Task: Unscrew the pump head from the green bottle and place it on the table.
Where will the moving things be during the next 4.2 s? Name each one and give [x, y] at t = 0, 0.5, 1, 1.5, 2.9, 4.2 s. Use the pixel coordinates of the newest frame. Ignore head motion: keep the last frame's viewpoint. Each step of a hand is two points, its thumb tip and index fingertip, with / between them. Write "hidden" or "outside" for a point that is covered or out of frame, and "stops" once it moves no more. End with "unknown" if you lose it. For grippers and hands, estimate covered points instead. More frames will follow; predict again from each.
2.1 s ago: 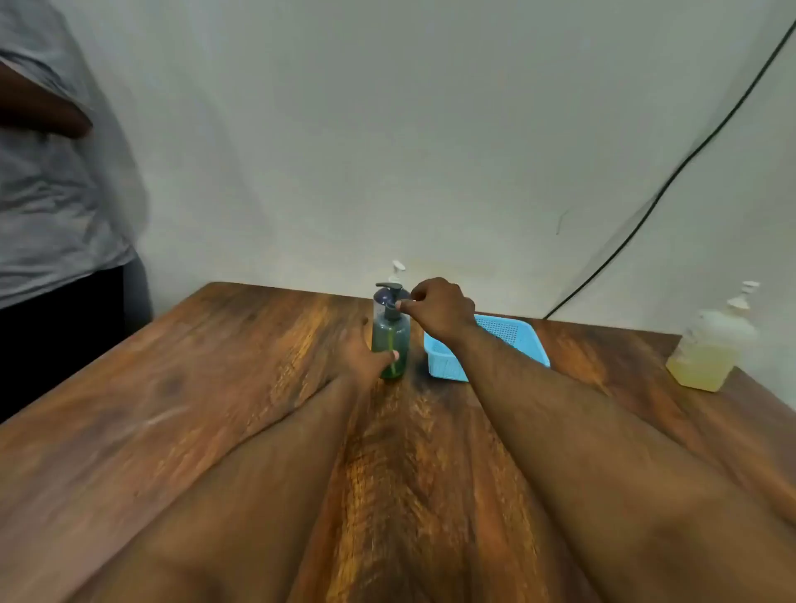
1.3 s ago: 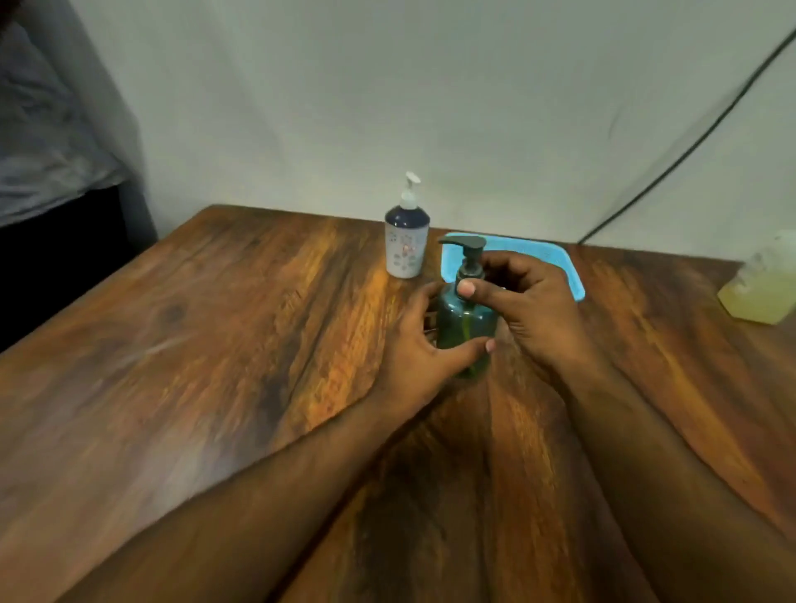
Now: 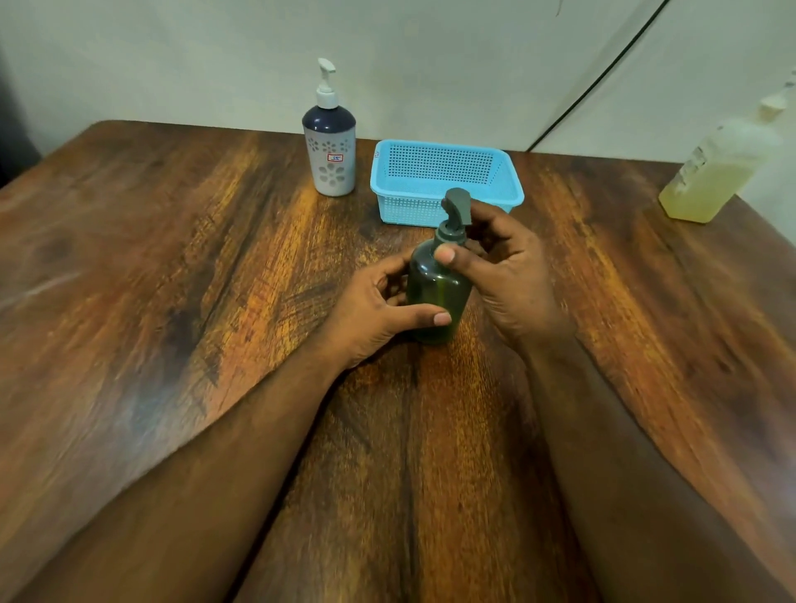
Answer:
dark green pump head with yellow tube: [451, 229] [449, 228] [448, 226] [446, 227] [599, 59] [332, 337]
left hand: [438, 319]/[426, 262] [437, 318]/[425, 261] [440, 321]/[425, 258] [435, 319]/[426, 259] [442, 321]/[429, 256] [277, 286]/[294, 264]
right hand: [442, 250]/[450, 205] [444, 254]/[457, 202] [451, 246]/[464, 199] [449, 247]/[454, 207] [616, 68]/[641, 17] [329, 332]/[306, 336]

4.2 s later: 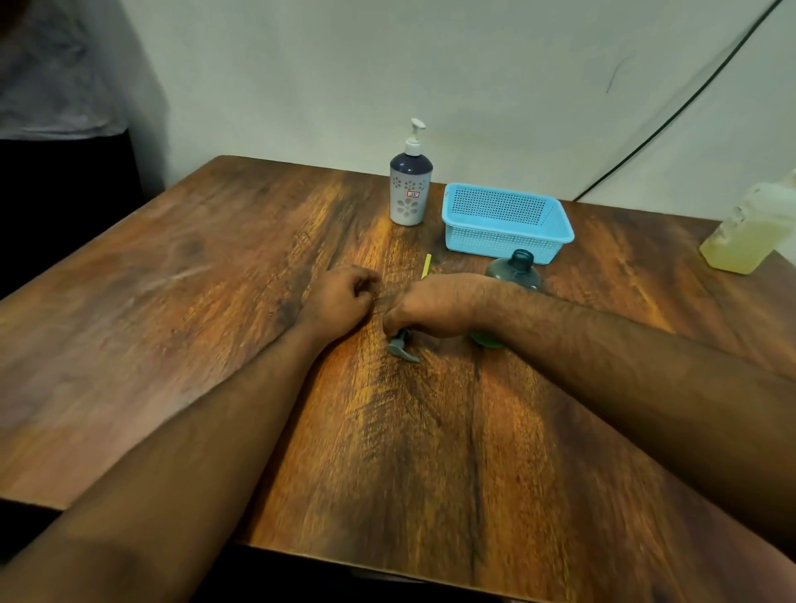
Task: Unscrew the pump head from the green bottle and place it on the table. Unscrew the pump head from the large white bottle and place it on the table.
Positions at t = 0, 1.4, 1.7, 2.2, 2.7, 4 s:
dark green pump head with yellow tube: [403, 338] hidden hidden hidden [390, 318] [390, 318]
large white bottle of yellow liquid: [751, 229] [751, 229] [751, 229] [758, 229] [739, 223] [603, 317]
white pump head with cream collar: [790, 180] [790, 180] [790, 180] outside [795, 163] [650, 247]
left hand: [364, 290]/[378, 274] [668, 230]/[678, 204] [681, 293]/[675, 256] [678, 306]/[657, 277] [691, 288]/[662, 261] [691, 274]/[652, 224]
right hand: [408, 328]/[387, 330] [757, 231]/[730, 221] [763, 257]/[771, 238] [738, 227]/outside [725, 223]/[775, 212] [617, 340]/[617, 292]

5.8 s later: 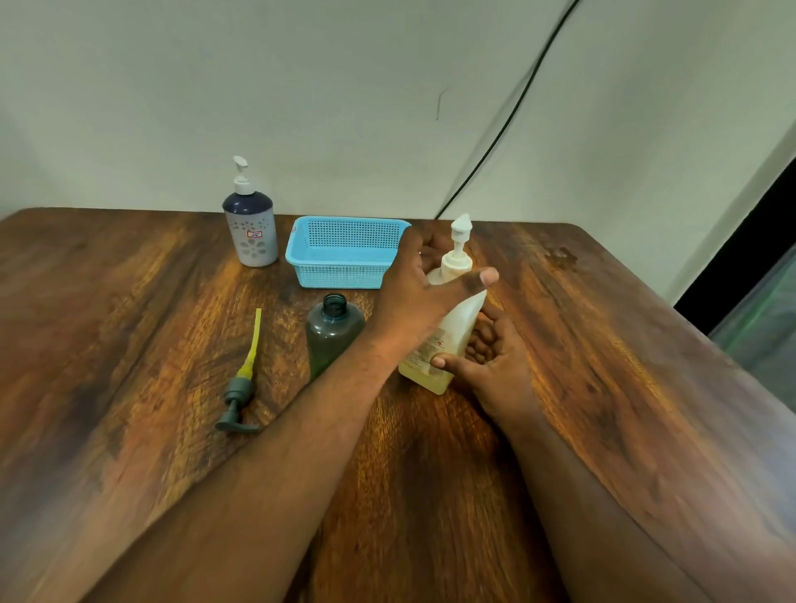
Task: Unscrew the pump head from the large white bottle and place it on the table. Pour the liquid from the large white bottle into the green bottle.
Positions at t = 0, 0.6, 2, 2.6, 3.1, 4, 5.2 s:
white pump head with cream collar: [456, 261] [456, 259] [481, 208] [480, 208] [556, 138] [520, 342] [506, 364]
left hand: [492, 271]/[452, 244] [477, 278]/[456, 255] [478, 337]/[422, 275] [477, 342]/[420, 275] [473, 346]/[419, 277] [473, 347]/[419, 281] [337, 340]/[342, 328]
right hand: [434, 363]/[468, 305] [434, 362]/[468, 304] [466, 205]/[465, 201] [468, 195]/[474, 198] [553, 122]/[553, 117] [520, 364]/[511, 350] [404, 336]/[477, 296]

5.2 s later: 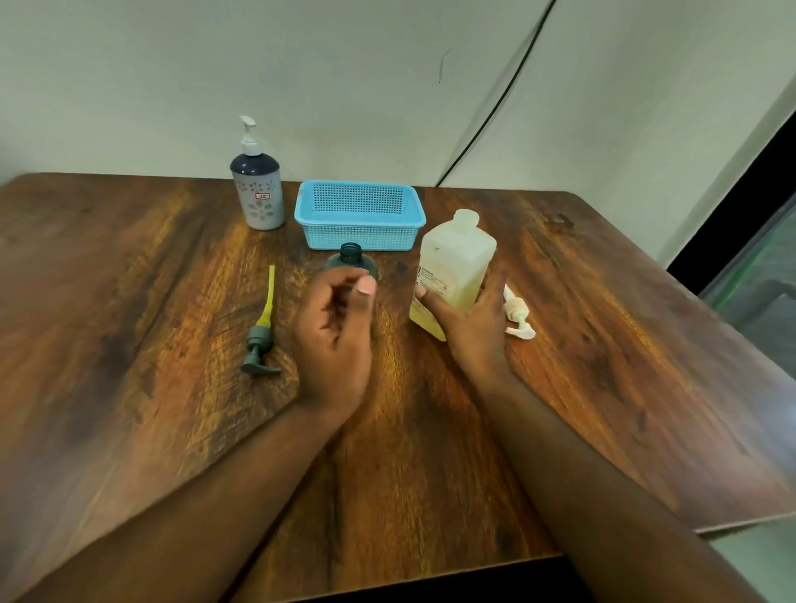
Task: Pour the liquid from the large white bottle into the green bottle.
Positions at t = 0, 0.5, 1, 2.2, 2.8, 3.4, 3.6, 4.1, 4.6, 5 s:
green translucent bottle: [350, 276] [344, 297] [344, 295] [340, 293] stops
large white bottle of yellow liquid: [451, 276] [442, 263] [419, 259] [410, 235] stops
left hand: [360, 280]/[363, 270] [357, 279]/[338, 246] [349, 276]/[337, 244] [344, 276]/[339, 241] [344, 277]/[337, 242] [345, 276]/[336, 240] [344, 277]/[337, 243] [344, 277]/[337, 243] [344, 276]/[337, 243] [354, 293]/[339, 246]
right hand: [417, 283]/[484, 249] [414, 281]/[453, 231] [414, 290]/[418, 209] [422, 264]/[404, 180] [425, 267]/[399, 182] [424, 266]/[395, 181] stops

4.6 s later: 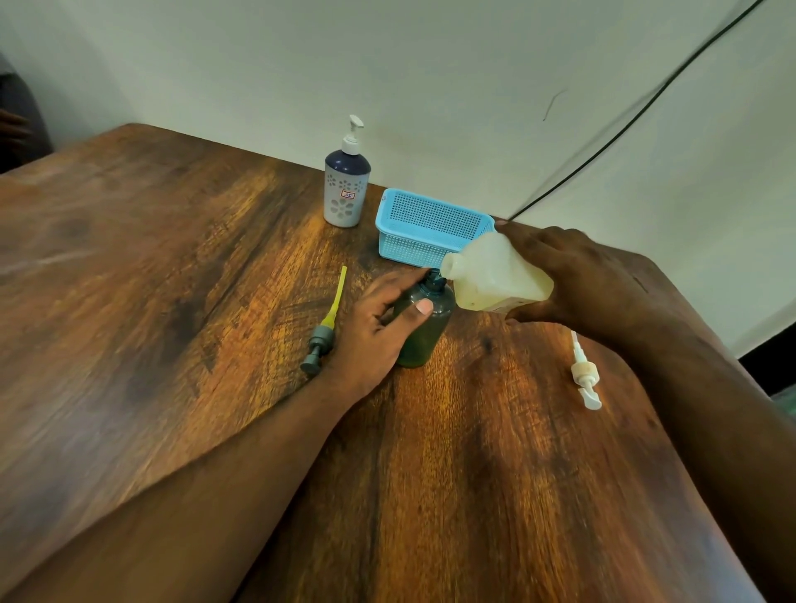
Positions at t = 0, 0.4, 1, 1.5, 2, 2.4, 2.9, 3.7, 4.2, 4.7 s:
left hand: [425, 301]/[426, 266] [433, 321]/[426, 268] [421, 333]/[423, 269] [415, 334]/[425, 270] [412, 330]/[427, 270] [406, 322]/[426, 271] [405, 330]/[426, 274] stops

